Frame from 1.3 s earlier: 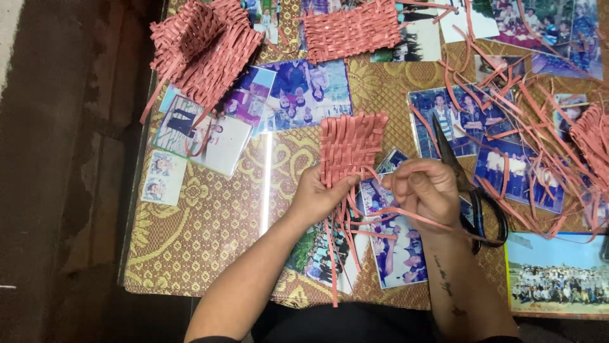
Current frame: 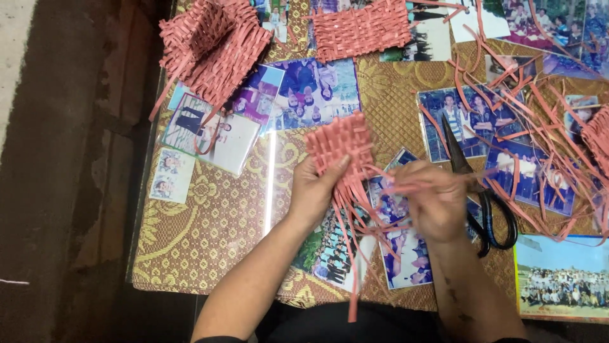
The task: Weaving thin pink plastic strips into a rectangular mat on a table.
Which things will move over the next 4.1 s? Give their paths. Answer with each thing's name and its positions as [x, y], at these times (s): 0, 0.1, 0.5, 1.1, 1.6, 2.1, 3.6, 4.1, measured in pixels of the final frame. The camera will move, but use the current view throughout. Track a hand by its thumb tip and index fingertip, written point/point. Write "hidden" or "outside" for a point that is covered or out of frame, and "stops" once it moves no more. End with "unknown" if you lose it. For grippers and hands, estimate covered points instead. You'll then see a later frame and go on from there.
pink woven mat with loose strip ends: [343, 155] [338, 154] [344, 163] [344, 166] [344, 167] [350, 170] [343, 173] [345, 177]
left hand: [348, 158]/[347, 154] [343, 154]/[343, 150] [351, 169]/[351, 164] [352, 174]/[351, 167] [353, 175]/[353, 168] [362, 177]/[362, 169] [356, 166]/[351, 157] [357, 169]/[356, 158]
right hand: [408, 186]/[400, 190] [381, 183]/[378, 196] [362, 172]/[366, 189] [365, 172]/[368, 190] [363, 173]/[359, 188] [370, 173]/[370, 191] [367, 178]/[367, 184] [371, 176]/[371, 184]

